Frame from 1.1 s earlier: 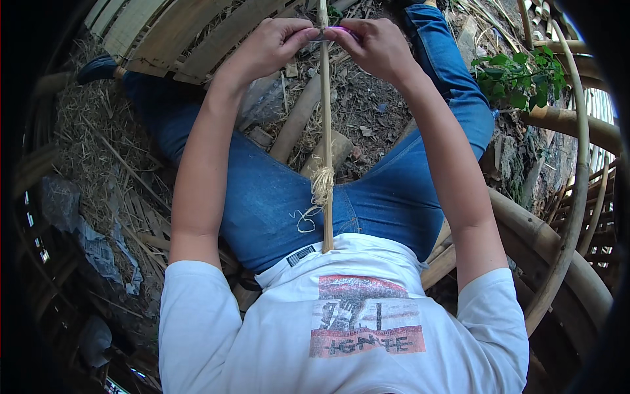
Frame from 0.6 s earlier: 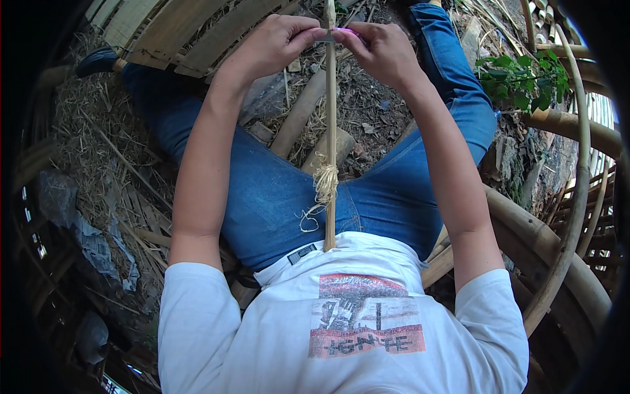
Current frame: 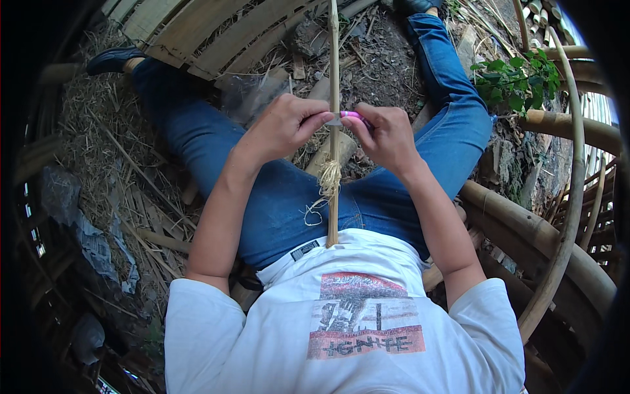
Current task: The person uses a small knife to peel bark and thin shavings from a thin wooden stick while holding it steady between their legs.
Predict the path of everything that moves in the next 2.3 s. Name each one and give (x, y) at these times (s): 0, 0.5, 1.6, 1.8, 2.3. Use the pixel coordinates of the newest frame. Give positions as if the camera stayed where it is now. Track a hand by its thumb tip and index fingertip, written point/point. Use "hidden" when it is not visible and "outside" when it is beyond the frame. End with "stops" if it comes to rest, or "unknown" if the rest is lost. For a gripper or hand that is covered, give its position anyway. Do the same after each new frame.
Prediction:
small knife with pink patterned handle: (346, 117) (362, 122) (371, 104) (369, 102) (347, 60)
left hand: (330, 116)/(323, 117) (328, 123)/(320, 124) (337, 103)/(330, 104) (335, 100)/(323, 105) (324, 57)/(316, 60)
right hand: (342, 118)/(357, 122) outside outside outside (351, 53)/(352, 60)

